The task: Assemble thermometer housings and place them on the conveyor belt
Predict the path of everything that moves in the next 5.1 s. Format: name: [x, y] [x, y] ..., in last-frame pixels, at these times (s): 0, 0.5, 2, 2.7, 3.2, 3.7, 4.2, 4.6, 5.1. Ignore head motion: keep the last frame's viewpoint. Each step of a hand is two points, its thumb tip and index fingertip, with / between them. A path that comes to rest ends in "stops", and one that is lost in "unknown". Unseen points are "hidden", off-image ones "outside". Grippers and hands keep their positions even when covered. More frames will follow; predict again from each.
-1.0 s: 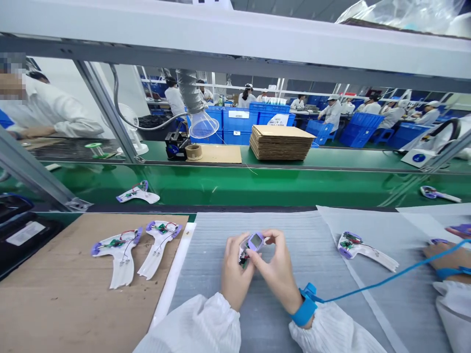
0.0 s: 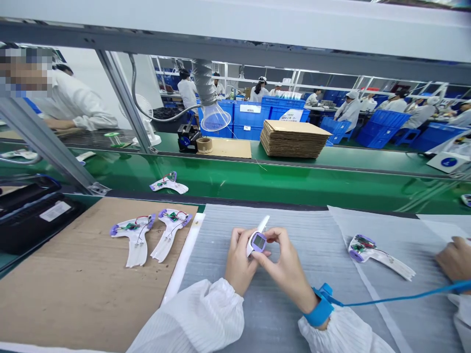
white and purple thermometer housing: [256, 240] [259, 242] [374, 220] [376, 231] stops
white and purple thermometer housing: [169, 183] [169, 183] [217, 173] [270, 259] [263, 248] [260, 247] [259, 248] [265, 250] [252, 245]
left hand: [265, 249]/[260, 232] [267, 252]/[260, 236] [216, 170]/[208, 171] [262, 240]/[261, 239] [263, 248]/[261, 241] [263, 249]/[262, 241] [263, 250]/[263, 241] [267, 252]/[270, 243] [263, 246]/[260, 244]
right hand: [257, 251]/[265, 237] [259, 254]/[266, 236] [389, 229]/[384, 221] [268, 248]/[262, 245] [267, 246]/[259, 239] [268, 246]/[259, 242] [268, 246]/[262, 243] [269, 238]/[268, 242] [265, 245]/[262, 250]

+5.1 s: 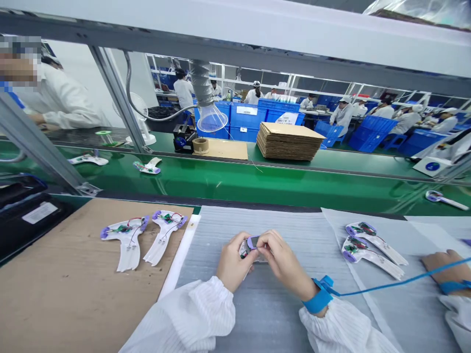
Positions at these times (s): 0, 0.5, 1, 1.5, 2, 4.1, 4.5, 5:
white and purple thermometer housing: [249, 248] [248, 241] [252, 238] [253, 241] [252, 243] [320, 229] stops
white and purple thermometer housing: [149, 168] [149, 168] [149, 168] [149, 168] [149, 168] [273, 253] [258, 250] [257, 244]
left hand: [259, 249]/[256, 246] [249, 244]/[251, 235] [254, 248]/[252, 232] [256, 251]/[257, 235] [259, 251]/[258, 240] [261, 241]/[257, 237] [256, 245]/[254, 239] [254, 248]/[254, 240]
right hand: [261, 248]/[259, 252] [251, 245]/[259, 233] [257, 249]/[266, 239] [255, 252]/[262, 238] [254, 255]/[260, 232] [261, 238]/[258, 233] [260, 247]/[254, 234] [260, 247]/[255, 237]

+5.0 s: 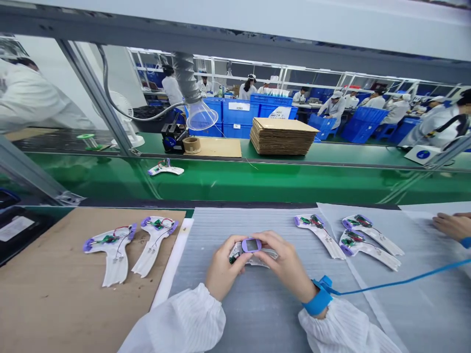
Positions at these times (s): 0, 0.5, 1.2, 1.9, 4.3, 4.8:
white and purple thermometer housing: [249, 253] [245, 253] [251, 256] [238, 241] [398, 211] [401, 230]
white and purple thermometer housing: [166, 169] [166, 169] [166, 169] [166, 169] hidden [371, 201]
left hand: [249, 252]/[249, 243] [248, 253]/[249, 241] [253, 258]/[257, 247] [239, 244]/[239, 232] unknown
right hand: [255, 251]/[249, 241] [256, 251]/[248, 242] [260, 243]/[259, 246] [251, 245]/[257, 234] [416, 222]/[424, 215] [338, 204]/[331, 195]

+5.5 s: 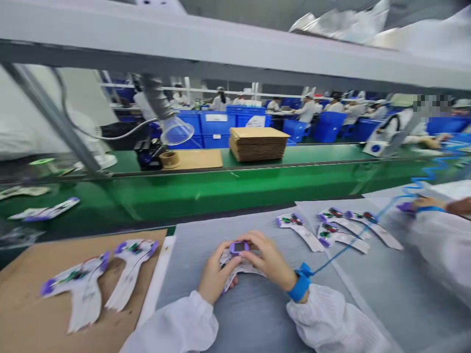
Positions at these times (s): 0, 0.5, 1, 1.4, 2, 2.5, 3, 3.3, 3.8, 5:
white and purple thermometer housing: [239, 259] [235, 254] [234, 255] [240, 253] [230, 254] [227, 253] [221, 256] [223, 259] [219, 259] [289, 239]
left hand: [242, 255]/[238, 248] [238, 257]/[240, 246] [237, 257]/[240, 247] [242, 261]/[246, 248] [240, 257]/[239, 249] [232, 255]/[233, 243] [241, 260]/[232, 241] [243, 260]/[237, 243] [242, 259]/[236, 245] [216, 212]/[218, 201]
right hand: [240, 253]/[236, 242] [245, 254]/[239, 245] [245, 254]/[239, 247] [251, 246]/[252, 246] [247, 254]/[245, 258] [237, 254]/[245, 241] [238, 265]/[243, 250] [237, 265]/[242, 251] [236, 264]/[242, 249] [300, 257]/[302, 243]

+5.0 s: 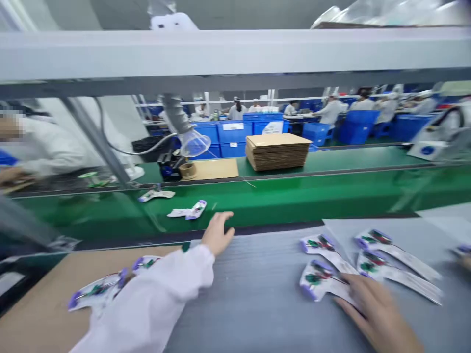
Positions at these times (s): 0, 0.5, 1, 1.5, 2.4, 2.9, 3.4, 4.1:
white and purple thermometer housing: [189, 211] [214, 217] [252, 344] [240, 348] [247, 314] [249, 315] [248, 317] [244, 313]
left hand: [230, 231]/[233, 218] [221, 211]/[216, 211] [266, 344]/[255, 312] [248, 289]/[260, 296] [253, 301]/[254, 284] [255, 305]/[257, 288] [257, 307]/[259, 289] [254, 303]/[246, 279]

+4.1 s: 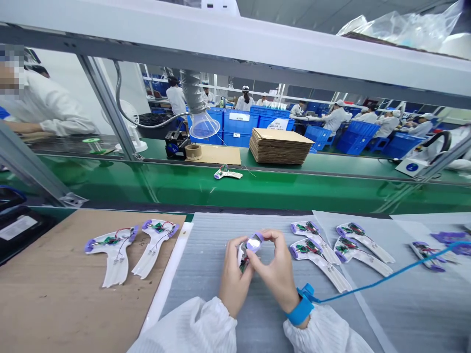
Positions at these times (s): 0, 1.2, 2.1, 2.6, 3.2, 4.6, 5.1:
white and purple thermometer housing: [249, 251] [245, 249] [338, 222] [349, 242] [363, 269] stops
white and purple thermometer housing: [228, 174] [228, 174] [228, 174] [272, 167] [268, 241] [246, 255] [244, 255]
left hand: [251, 255]/[247, 238] [253, 257]/[248, 240] [259, 204]/[257, 201] [267, 174]/[261, 170] [254, 256]/[247, 240] [248, 257]/[249, 247] [248, 260]/[250, 248]
right hand: [253, 250]/[261, 238] [246, 260]/[254, 245] [342, 230]/[348, 220] unknown

